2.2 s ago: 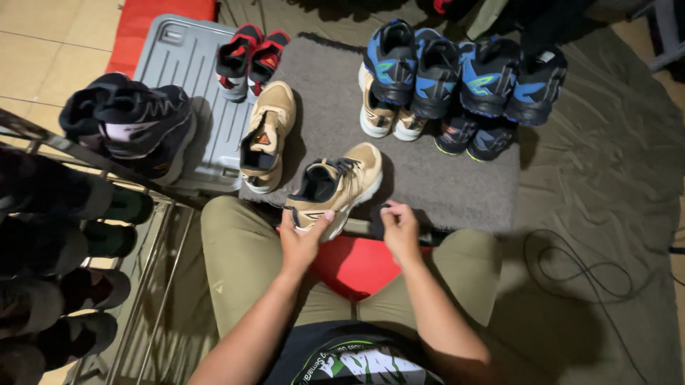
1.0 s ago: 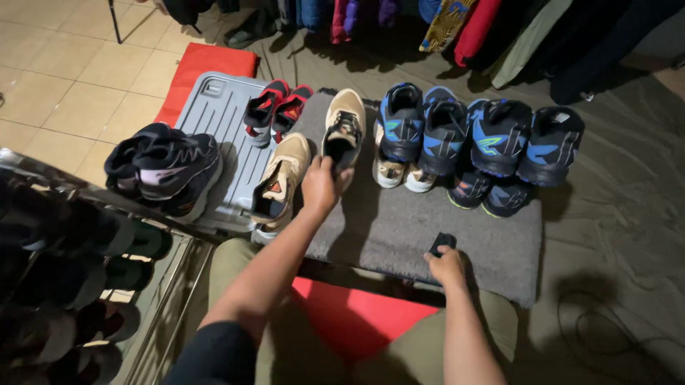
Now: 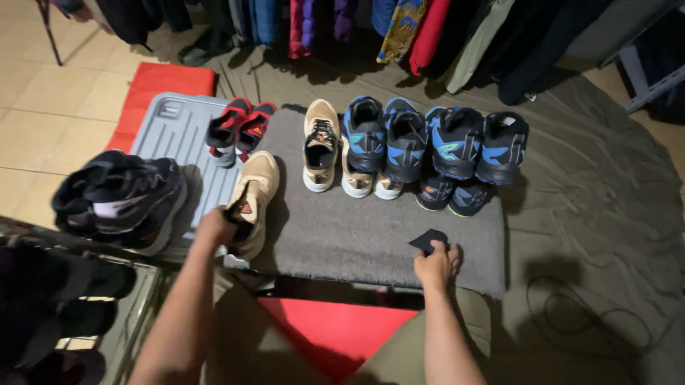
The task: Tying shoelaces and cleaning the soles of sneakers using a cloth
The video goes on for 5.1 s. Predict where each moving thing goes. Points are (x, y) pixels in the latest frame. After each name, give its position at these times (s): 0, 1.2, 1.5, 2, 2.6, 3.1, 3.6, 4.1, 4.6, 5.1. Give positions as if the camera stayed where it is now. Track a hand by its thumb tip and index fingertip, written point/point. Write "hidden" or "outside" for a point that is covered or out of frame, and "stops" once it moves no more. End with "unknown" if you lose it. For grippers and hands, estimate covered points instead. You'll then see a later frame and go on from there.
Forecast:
tan sneaker without laces: (249, 206) (340, 290) (338, 291) (337, 298) stops
black shoelace: hidden hidden hidden (327, 306) (305, 290) (307, 293) (339, 285) (328, 283) stops
left hand: (238, 227)/(232, 215) (345, 309)/(348, 310) (359, 306)/(354, 284) (329, 312)/(333, 296) (316, 300)/(314, 282) (290, 274)/(314, 264) (338, 295)/(340, 275) (333, 289)/(333, 274) (322, 279)/(325, 268) (327, 280)/(327, 270)
right hand: (422, 251)/(433, 240) (351, 268)/(355, 260) (349, 277)/(349, 269) (350, 292)/(344, 291) (356, 296)/(348, 299) (330, 308)/(334, 288) (349, 289)/(352, 279) (337, 301)/(338, 287) (349, 290)/(347, 279) (342, 298)/(340, 286)

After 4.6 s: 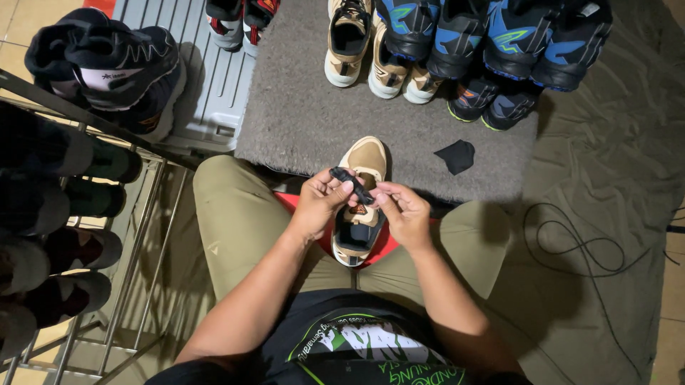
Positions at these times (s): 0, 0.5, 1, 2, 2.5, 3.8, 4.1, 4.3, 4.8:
black shoelace: (352, 185) (354, 185) (355, 185) (365, 189) (360, 195) (367, 190) (362, 193) (353, 189) (343, 181)
left hand: (353, 183)/(354, 173) (357, 184)/(355, 175) (356, 187)/(358, 178) (375, 199)/(367, 186) (369, 198)/(366, 187) (360, 190)/(364, 184) (364, 204)/(369, 193) (361, 197)/(358, 191) (349, 179)/(347, 177)
right hand: (378, 196)/(377, 184) (371, 202)/(370, 190) (374, 199)/(367, 193) (378, 191)/(377, 185) (375, 194)/(374, 193) (370, 196)/(371, 196) (370, 198)/(370, 198) (373, 196)/(372, 199) (384, 188)/(383, 191)

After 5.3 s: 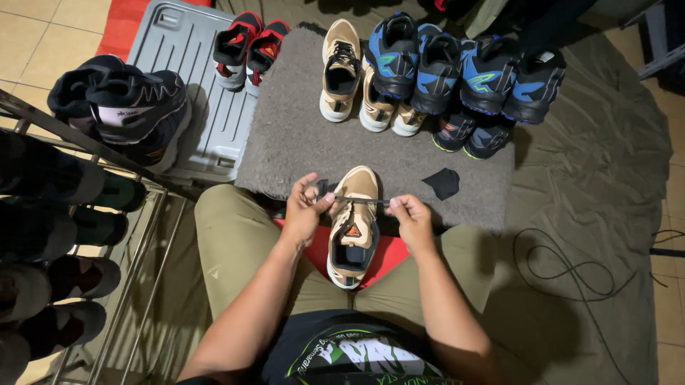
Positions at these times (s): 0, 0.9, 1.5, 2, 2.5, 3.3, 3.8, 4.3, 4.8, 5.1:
left hand: (331, 195)/(316, 179) (345, 204)/(335, 195) (347, 201)/(347, 200) (340, 199)/(336, 199) (343, 205)/(339, 197) (348, 206)/(347, 201) (345, 201)/(345, 202) (342, 203)/(344, 197) (344, 206)/(343, 196) (350, 210)/(347, 201)
right hand: (394, 200)/(391, 204) (371, 201)/(374, 190) (372, 204)/(374, 210) (385, 197)/(385, 204) (398, 193)/(400, 195) (360, 210)/(362, 217) (368, 206)/(370, 212) (380, 200)/(381, 205) (385, 196)/(386, 193) (350, 218)/(355, 219)

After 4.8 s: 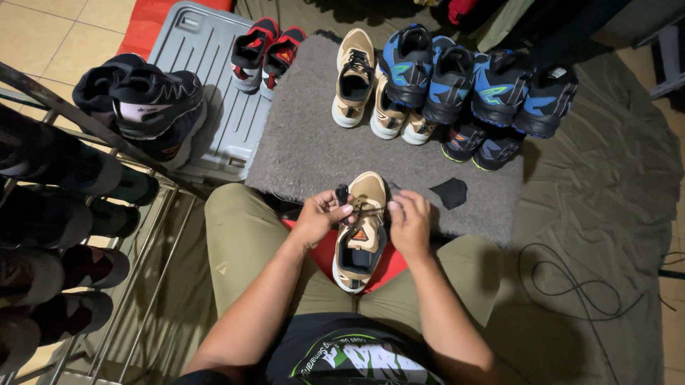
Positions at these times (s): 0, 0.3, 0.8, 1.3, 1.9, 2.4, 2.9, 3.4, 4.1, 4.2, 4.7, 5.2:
black shoelace: (349, 200) (350, 203) (344, 199) (358, 202) (363, 203) (356, 195) (357, 196) (372, 194) (383, 188) (377, 189) (383, 199) (387, 191)
left hand: (353, 209)/(352, 199) (358, 214)/(356, 205) (349, 204)/(351, 198) (356, 209)/(353, 198) (349, 202)/(352, 203) (352, 202)/(354, 204) (341, 198)/(346, 204) (321, 184)/(330, 194) (332, 188)/(341, 198) (343, 197)/(348, 205) (346, 197)/(353, 208) (347, 201)/(349, 200)
right hand: (393, 202)/(395, 198) (359, 221)/(363, 223) (369, 216)/(373, 223) (384, 209)/(381, 216) (392, 202)/(398, 186) (365, 218)/(364, 218) (404, 203)/(403, 203) (443, 196)/(438, 200) (444, 193)/(454, 185) (414, 191)/(426, 177) (373, 213)/(369, 210) (402, 202)/(400, 197)

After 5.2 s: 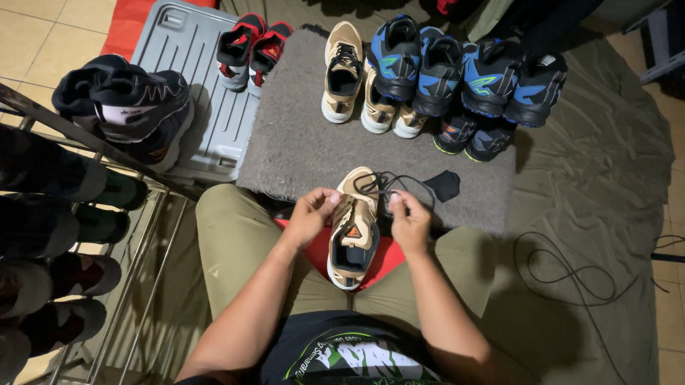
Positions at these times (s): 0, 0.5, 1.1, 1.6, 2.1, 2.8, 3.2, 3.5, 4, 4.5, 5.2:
black shoelace: (380, 186) (389, 191) (389, 193) (397, 196) (386, 200) (394, 198) (377, 195) (393, 198) (375, 197) (363, 194) (356, 196)
left hand: (340, 198)/(342, 197) (365, 208)/(365, 208) (342, 202)/(341, 204) (349, 212)/(348, 214) (342, 206)/(338, 208) (348, 206)/(347, 207) (319, 184)/(314, 184) (364, 213)/(360, 214) (324, 183)/(318, 174) (320, 181)/(319, 187) (347, 195)/(343, 202)
right hand: (395, 197)/(393, 192) (387, 201)/(383, 199) (424, 189)/(436, 179) (374, 208)/(369, 211) (401, 192)/(397, 193) (362, 217)/(363, 222) (380, 204)/(378, 212) (368, 211)/(368, 218) (391, 205)/(388, 210) (394, 204)/(391, 210) (384, 208)/(382, 216)

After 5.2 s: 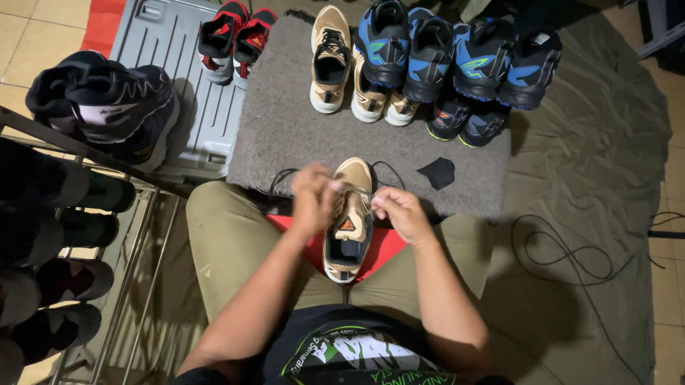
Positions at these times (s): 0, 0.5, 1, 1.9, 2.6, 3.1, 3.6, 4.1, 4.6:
black shoelace: (348, 186) (331, 184) (338, 178) (336, 172) (332, 165) (332, 165) (334, 164) (339, 188) (344, 189)
left hand: (339, 185)/(335, 192) (364, 199)/(363, 192) (293, 166)/(287, 171) (287, 145)/(281, 152) (356, 203)/(353, 186) (357, 205)/(351, 188) (361, 198)/(360, 196) (356, 257)/(356, 255) (369, 235)/(367, 230)
right hand: (377, 197)/(375, 205) (371, 200)/(369, 208) (397, 189)/(393, 195) (384, 207)/(384, 203) (361, 183)/(363, 178) (364, 192)/(363, 187) (366, 193)/(362, 188) (360, 194)/(358, 188) (376, 200)/(362, 201)

